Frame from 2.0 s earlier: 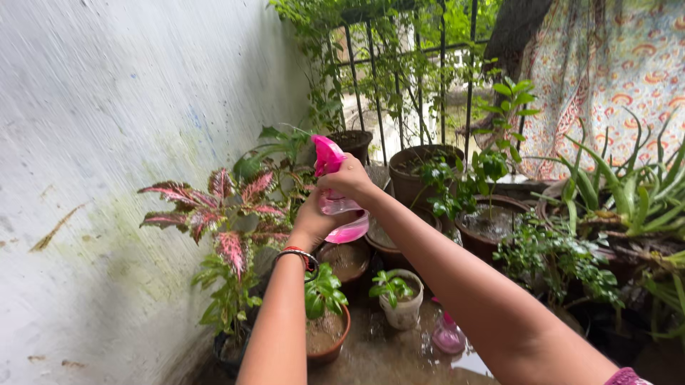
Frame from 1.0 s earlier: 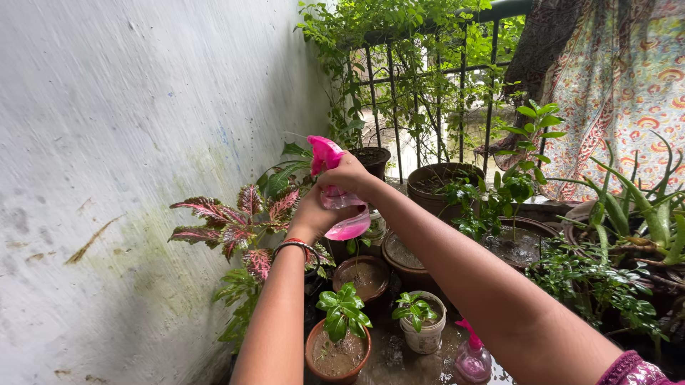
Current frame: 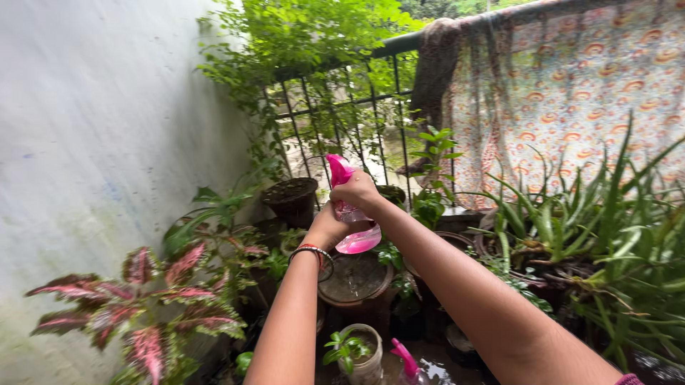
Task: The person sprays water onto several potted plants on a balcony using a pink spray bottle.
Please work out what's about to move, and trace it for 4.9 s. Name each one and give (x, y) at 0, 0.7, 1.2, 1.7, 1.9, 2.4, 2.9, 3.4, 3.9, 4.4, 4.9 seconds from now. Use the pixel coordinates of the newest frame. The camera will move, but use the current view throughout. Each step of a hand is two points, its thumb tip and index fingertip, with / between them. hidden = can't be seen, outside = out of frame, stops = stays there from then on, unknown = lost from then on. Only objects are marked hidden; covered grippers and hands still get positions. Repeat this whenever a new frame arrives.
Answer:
pink spray bottle: (351, 206) (402, 215) (406, 225) (414, 225) (418, 224) (445, 215) (465, 210) (440, 219) (380, 237) (313, 252) (312, 293)
left hand: (372, 227)/(359, 201) (420, 238)/(401, 206) (421, 248)/(400, 217) (431, 250)/(409, 217) (437, 249)/(415, 213) (462, 242)/(443, 205) (483, 238)/(467, 209) (461, 248)/(445, 219) (400, 267)/(393, 244) (336, 276)/(326, 243) (337, 317)/(311, 282)
right hand: (336, 196)/(339, 193) (384, 203)/(383, 198) (387, 213)/(385, 205) (395, 216)/(393, 207) (399, 215)/(397, 208) (425, 203)/(426, 197) (446, 198)/(448, 190) (421, 209)/(421, 200) (359, 228)/(356, 216) (291, 248)/(285, 232) (290, 287)/(283, 273)

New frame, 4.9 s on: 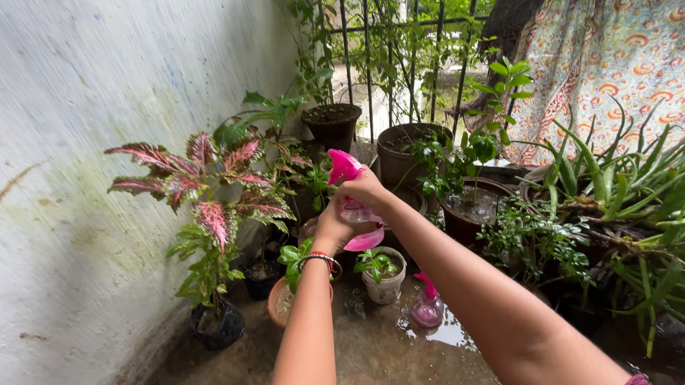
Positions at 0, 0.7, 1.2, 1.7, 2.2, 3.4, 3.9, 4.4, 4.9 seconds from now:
pink spray bottle: (356, 202) (356, 218) (355, 223) (357, 228) (357, 232) (342, 215) (326, 216) (344, 221) (361, 231)
left hand: (378, 226)/(355, 193) (375, 243)/(358, 218) (374, 246)/(356, 219) (375, 250)/(359, 221) (376, 253)/(358, 227) (367, 241)/(343, 207) (353, 241)/(328, 207) (369, 249)/(346, 218) (379, 255)/(356, 225)
right hand: (337, 192)/(331, 179) (334, 216)/(334, 197) (337, 216)/(334, 206) (340, 221)/(335, 209) (340, 224)/(336, 215) (321, 205)/(319, 194) (303, 205)/(300, 193) (324, 210)/(321, 198) (344, 222)/(339, 208)

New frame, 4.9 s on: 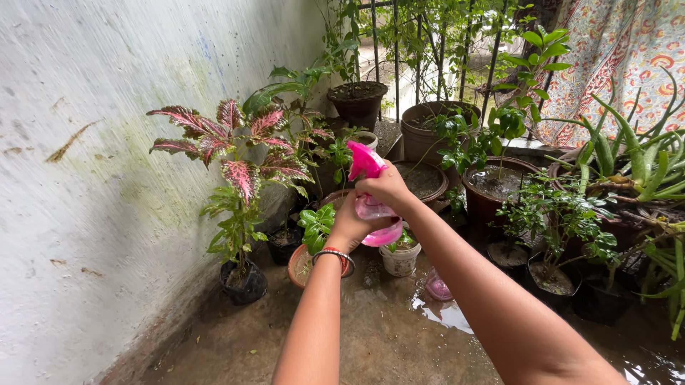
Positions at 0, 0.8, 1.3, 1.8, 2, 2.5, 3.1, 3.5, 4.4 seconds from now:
pink spray bottle: (375, 198) (372, 251) (378, 248) (380, 241) (377, 234) (370, 217) (404, 203) (442, 192) (557, 198)
left hand: (392, 220)/(371, 193) (389, 267)/(376, 262) (395, 261)/(383, 254) (392, 258)/(385, 245) (390, 255)/(384, 237) (388, 239)/(368, 215) (422, 232)/(403, 194) (464, 222)/(455, 199) (574, 232)/(550, 188)
right hand: (358, 187)/(354, 174) (356, 242)/(356, 233) (361, 238)/(364, 233) (363, 232)/(363, 227) (362, 227)/(361, 219) (353, 205)/(350, 190) (386, 193)/(385, 175) (425, 180)/(426, 166) (535, 182)/(537, 168)

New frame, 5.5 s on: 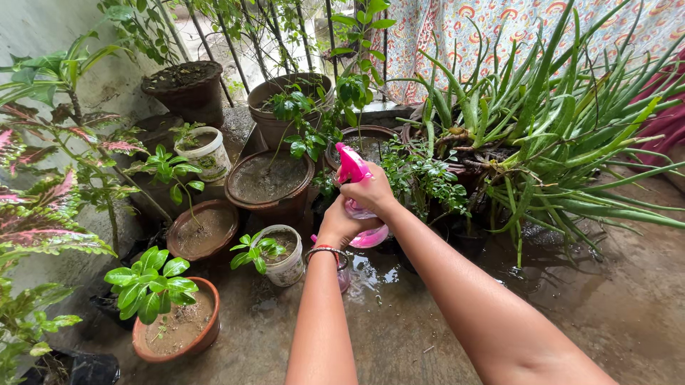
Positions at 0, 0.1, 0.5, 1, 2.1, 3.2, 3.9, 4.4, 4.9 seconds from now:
pink spray bottle: (361, 198) (361, 195) (363, 190) (359, 185) (420, 184) (436, 233) (425, 250) (431, 244) (448, 250)
left hand: (382, 225)/(361, 194) (383, 223)/(361, 191) (384, 217)/(361, 183) (381, 213)/(358, 180) (442, 220)/(419, 179) (459, 267)/(437, 230) (448, 283)/(432, 252) (452, 280)/(438, 246) (475, 287)/(454, 255)
right hand: (344, 188)/(341, 176) (343, 185)/(342, 170) (345, 179)/(342, 165) (342, 176)/(339, 162) (401, 169)/(397, 148) (415, 215)/(414, 204) (409, 231)/(407, 225) (412, 226)/(411, 216) (430, 230)/(427, 220)

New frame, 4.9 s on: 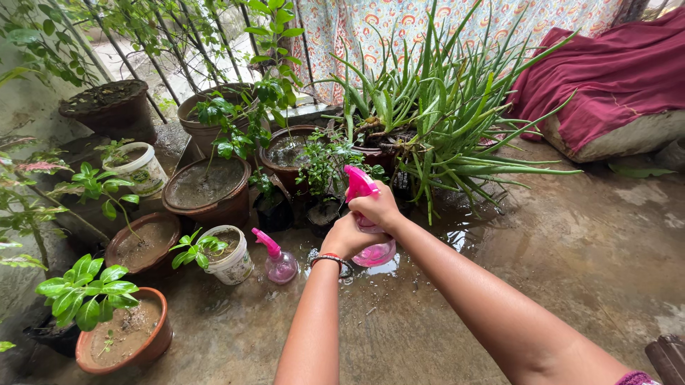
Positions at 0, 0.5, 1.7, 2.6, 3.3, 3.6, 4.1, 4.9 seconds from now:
pink spray bottle: (368, 217) (382, 213) (364, 213) (376, 209) (410, 192) (421, 174) (420, 156) (447, 142)
left hand: (389, 241)/(374, 220) (402, 238)/(384, 218) (383, 240)/(365, 218) (397, 235)/(381, 213) (428, 217)/(414, 192) (439, 202)/(421, 170) (432, 189)/(417, 158) (460, 178)/(448, 136)
right hand: (352, 204)/(349, 195) (366, 202)/(361, 187) (347, 202)/(343, 189) (359, 196)/(358, 184) (396, 176)/(393, 163) (409, 155)/(406, 146) (397, 147)/(406, 128) (434, 130)/(439, 119)

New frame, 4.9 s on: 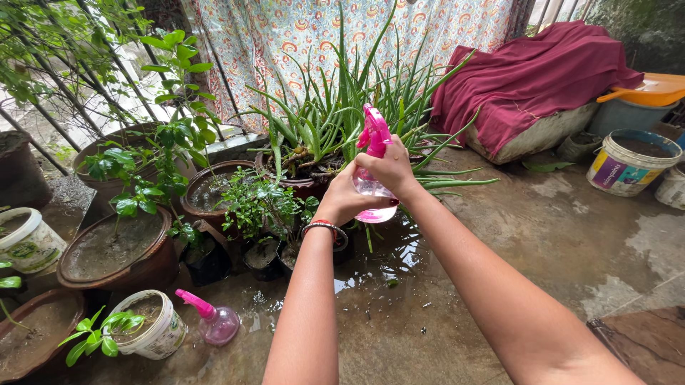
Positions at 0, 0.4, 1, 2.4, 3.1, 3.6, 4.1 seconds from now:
pink spray bottle: (375, 168) (358, 168) (342, 169) (274, 189) (291, 186) (324, 172) (354, 164)
left hand: (392, 205)/(375, 162) (374, 204)/(351, 162) (355, 203)/(331, 164) (297, 223)/(261, 185) (312, 219)/(290, 182) (342, 206)/(321, 167) (371, 201)/(351, 164)
right hand: (361, 157)/(363, 145) (345, 155)/(348, 142) (328, 155)/(329, 142) (251, 183)/(248, 162) (272, 178)/(264, 156) (306, 161)/(299, 139) (339, 154)/(335, 132)

